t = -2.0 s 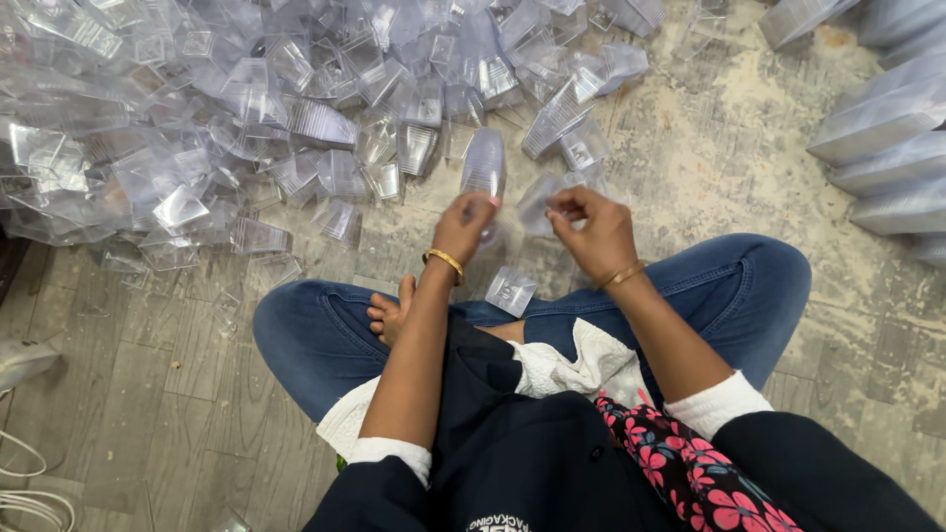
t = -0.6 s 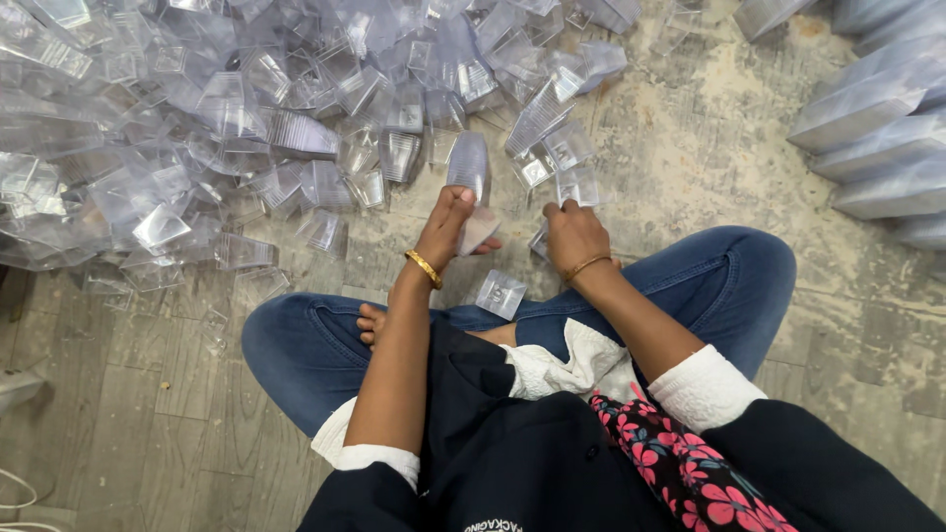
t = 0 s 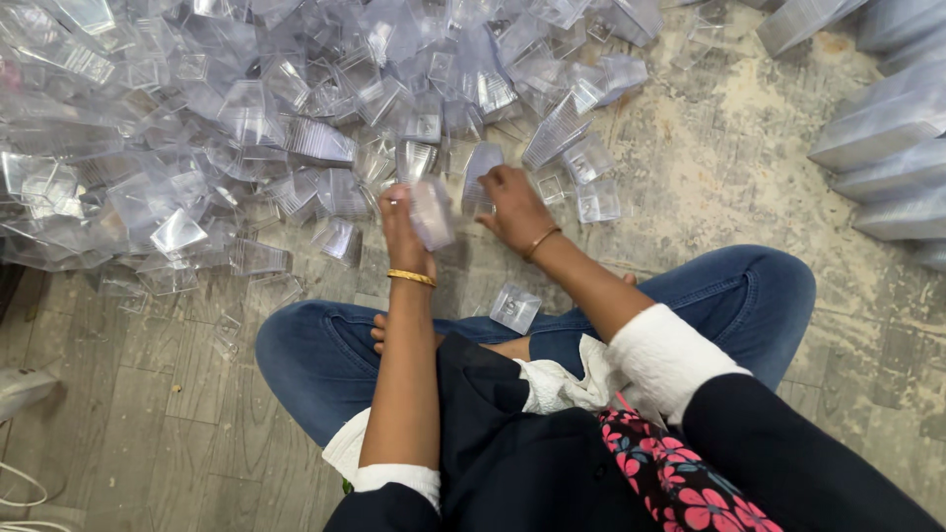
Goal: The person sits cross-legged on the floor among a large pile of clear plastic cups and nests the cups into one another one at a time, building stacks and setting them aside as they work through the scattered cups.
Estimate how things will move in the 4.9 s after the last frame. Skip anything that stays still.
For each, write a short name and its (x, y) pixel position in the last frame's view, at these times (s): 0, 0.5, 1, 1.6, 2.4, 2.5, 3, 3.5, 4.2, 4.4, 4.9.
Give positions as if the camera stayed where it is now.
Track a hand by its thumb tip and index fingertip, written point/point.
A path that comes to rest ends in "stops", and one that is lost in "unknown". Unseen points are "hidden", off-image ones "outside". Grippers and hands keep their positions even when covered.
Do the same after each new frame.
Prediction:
stack of clear plastic cups: (430, 214) (466, 238) (489, 246) (485, 249) (510, 261) (502, 248) (474, 224) (469, 229) (499, 235) (479, 225) (447, 220)
clear square plastic cup: hidden (512, 198) (495, 182) stops
short stack of clear cups: (554, 134) (554, 134) (554, 134) (554, 134) (554, 134) (554, 134) (531, 174) hidden hidden hidden hidden
left hand: (403, 195)/(410, 189) (453, 202)/(451, 205) (475, 210)/(488, 202) (477, 210)/(482, 204) (506, 231)/(513, 198) (493, 222)/(501, 190) (438, 190)/(465, 178) (434, 190)/(461, 175) (468, 196)/(492, 174) (448, 189)/(459, 162) (431, 197)/(459, 172)
right hand: (482, 208)/(483, 183) (563, 163)/(559, 164) (588, 184)/(601, 160) (574, 191)/(576, 183) (531, 213)/(521, 203) (541, 176)/(536, 162) (542, 189)/(550, 168) (529, 223)/(534, 175) (541, 166)/(533, 173) (519, 258)/(511, 214) (490, 293)/(507, 197)

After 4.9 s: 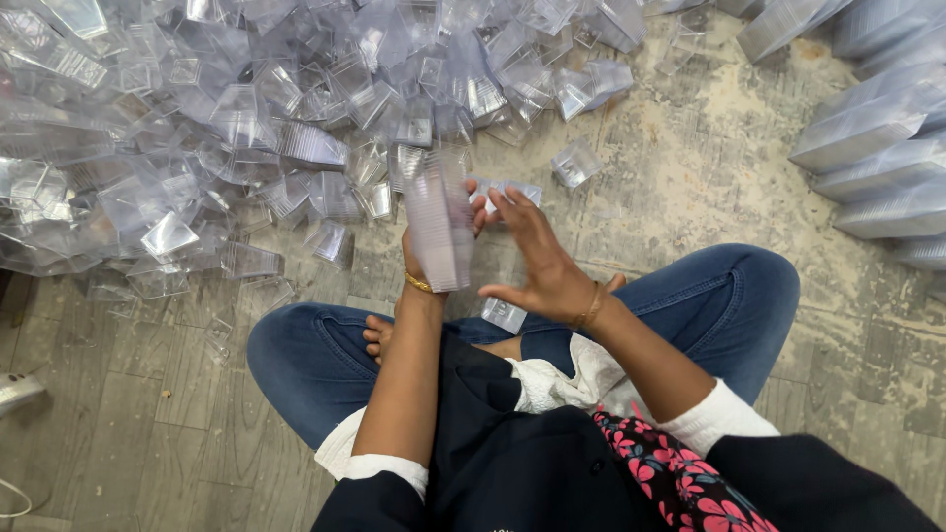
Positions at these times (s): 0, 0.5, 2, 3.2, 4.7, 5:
stack of clear plastic cups: (439, 222) (464, 227) (853, 151) stops
stack of clear plastic cups: hidden hidden (448, 219) (406, 227) (457, 221) (456, 223)
left hand: (423, 202)/(451, 176) (443, 207)/(475, 189) (421, 205)/(436, 182) (373, 226)/(388, 208) (450, 196)/(450, 194) (454, 198)/(451, 197)
right hand: (483, 295)/(498, 199) (472, 317)/(461, 209) (475, 191)/(468, 194) (577, 125)/(582, 81) (503, 294)/(501, 266) (543, 208)/(547, 191)

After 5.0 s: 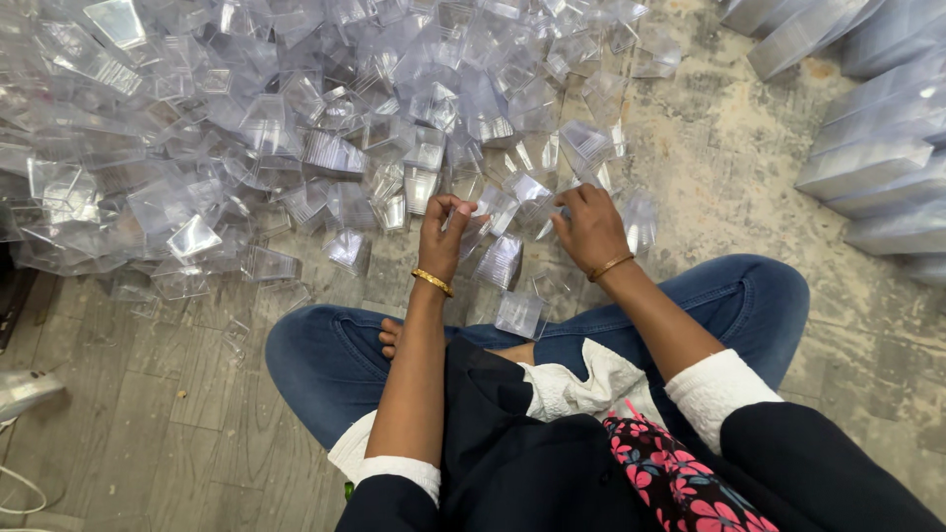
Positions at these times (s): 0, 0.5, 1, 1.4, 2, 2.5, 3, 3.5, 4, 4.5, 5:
stack of clear plastic cups: (467, 232) (467, 234) (488, 247) (450, 230) (458, 231) (476, 246) (485, 242) (481, 253) (502, 265) (478, 243) (481, 247)
short stack of clear cups: (589, 201) (590, 194) (594, 197) (597, 200) (549, 218) (553, 219) hidden hidden hidden hidden hidden
clear plastic cup: hidden hidden hidden hidden hidden hidden hidden (546, 222) (520, 247) hidden hidden
left hand: (465, 207)/(463, 206) (466, 209)/(462, 207) (481, 219)/(489, 203) (416, 201)/(442, 202) (431, 199)/(448, 204) (465, 206)/(478, 214) (467, 220)/(485, 190) (469, 210)/(484, 219) (504, 244)/(516, 217) (462, 208)/(475, 196) (468, 211)/(481, 202)
right hand: (553, 219)/(557, 202) (581, 228)/(583, 212) (549, 209)/(550, 202) (488, 277)/(503, 253) (560, 200)/(564, 196) (576, 198)/(571, 193) (543, 197)/(545, 196) (564, 214)/(564, 214) (527, 239)/(524, 232) (634, 225)/(633, 206) (645, 194)/(647, 187)

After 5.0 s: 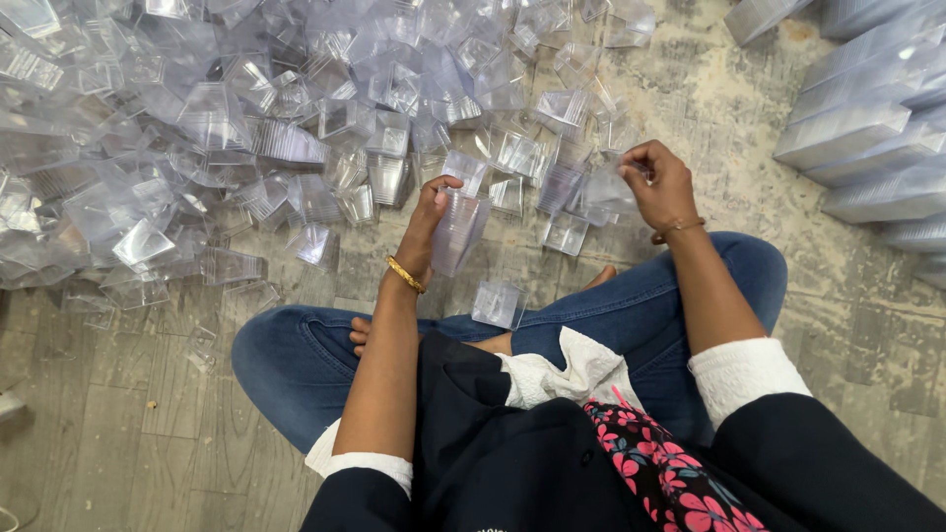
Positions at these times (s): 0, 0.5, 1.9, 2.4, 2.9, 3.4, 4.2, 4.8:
stack of clear plastic cups: (458, 232) (474, 246) (512, 227) (498, 225) (460, 207) (490, 235) (475, 245) (472, 245)
clear plastic cup: (606, 185) (556, 182) (533, 219) (552, 213) (537, 292) (515, 232) hidden hidden
left hand: (442, 195)/(457, 185) (467, 210)/(484, 188) (520, 254)/(510, 191) (514, 249)/(504, 190) (477, 217)/(455, 167) (499, 251)/(497, 196) (476, 214)/(480, 184) (474, 214)/(477, 191)
right hand: (625, 168)/(626, 161) (565, 167)/(563, 155) (547, 245)/(533, 194) (575, 240)/(567, 185) (549, 319)/(538, 270) (515, 254)/(507, 212) (592, 158)/(589, 148) (623, 170)/(617, 164)

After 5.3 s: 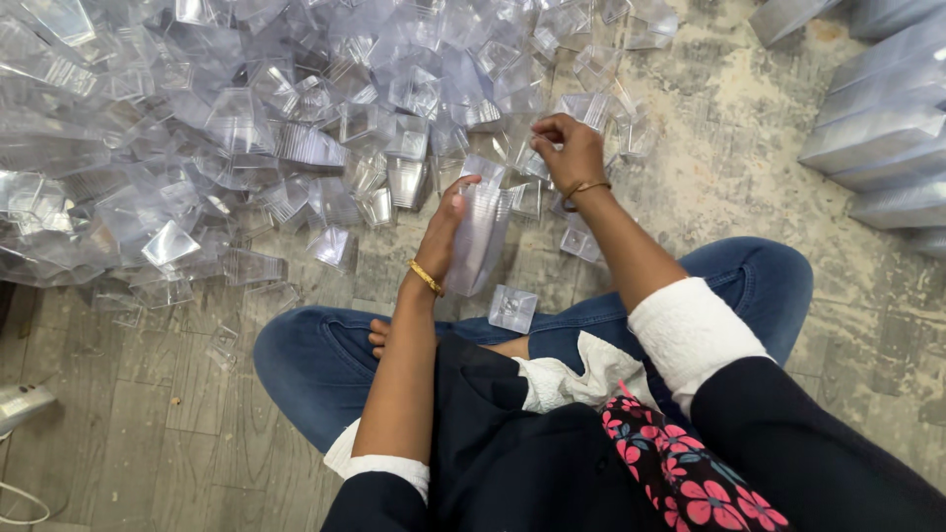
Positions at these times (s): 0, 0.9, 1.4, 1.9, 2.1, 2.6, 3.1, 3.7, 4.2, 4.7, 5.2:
stack of clear plastic cups: (477, 236) (470, 220) (469, 228) (499, 258) (497, 263) (463, 225) (455, 227) (473, 238) (510, 234) (780, 119) (826, 114)
left hand: (458, 198)/(477, 179) (451, 193)/(438, 165) (460, 203)/(455, 182) (480, 229)/(504, 195) (472, 230)/(500, 193) (425, 192)/(454, 162) (410, 186)/(436, 162) (438, 191)/(461, 174) (460, 186)/(481, 183) (413, 207)/(372, 165) (414, 215)/(381, 171)
right hand: (535, 136)/(540, 118) (479, 247)/(485, 189) (566, 197)/(596, 135) (546, 224)/(535, 215) (536, 221)/(543, 210) (523, 293)/(526, 283) (530, 180)/(530, 176) (547, 147)/(541, 141) (518, 275)/(504, 217) (763, 100)/(788, 113) (663, 147)/(666, 126)

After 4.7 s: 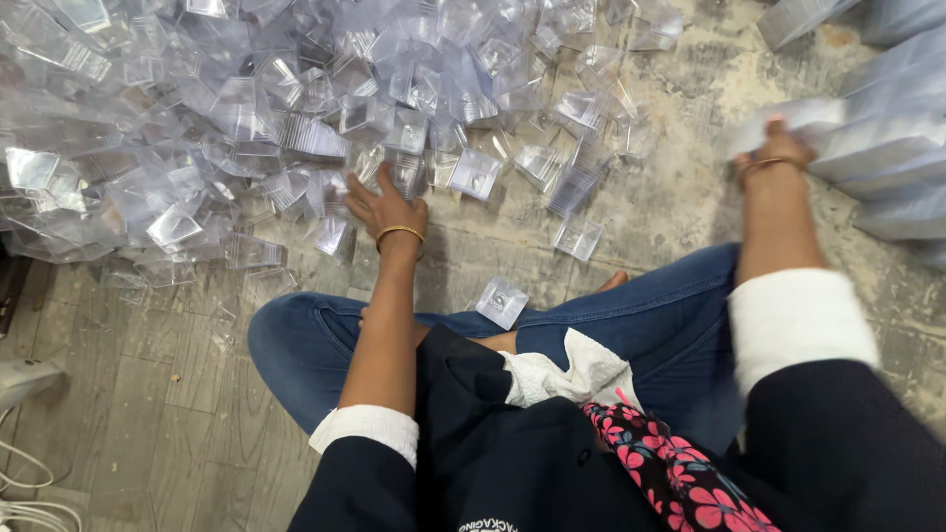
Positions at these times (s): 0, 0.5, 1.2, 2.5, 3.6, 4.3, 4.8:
stack of clear plastic cups: (791, 126) (834, 122) stops
stack of clear plastic cups: hidden hidden (523, 228) (491, 248) (450, 216) (503, 271) (479, 239)
clear square plastic cup: (576, 238) (576, 238) hidden hidden (562, 231) (540, 267) (569, 220)
left hand: (418, 203)/(379, 160) (419, 211)/(388, 165) (498, 227)/(512, 207) (486, 208)/(497, 220) (412, 186)/(453, 177) (503, 240)/(534, 220) (475, 204)/(478, 204)
right hand: (775, 106)/(801, 121) (670, 150)/(675, 130) (557, 206)/(552, 196) (571, 199)/(564, 179) (564, 254)/(570, 209) (541, 284)/(522, 226) (579, 233)/(588, 203)

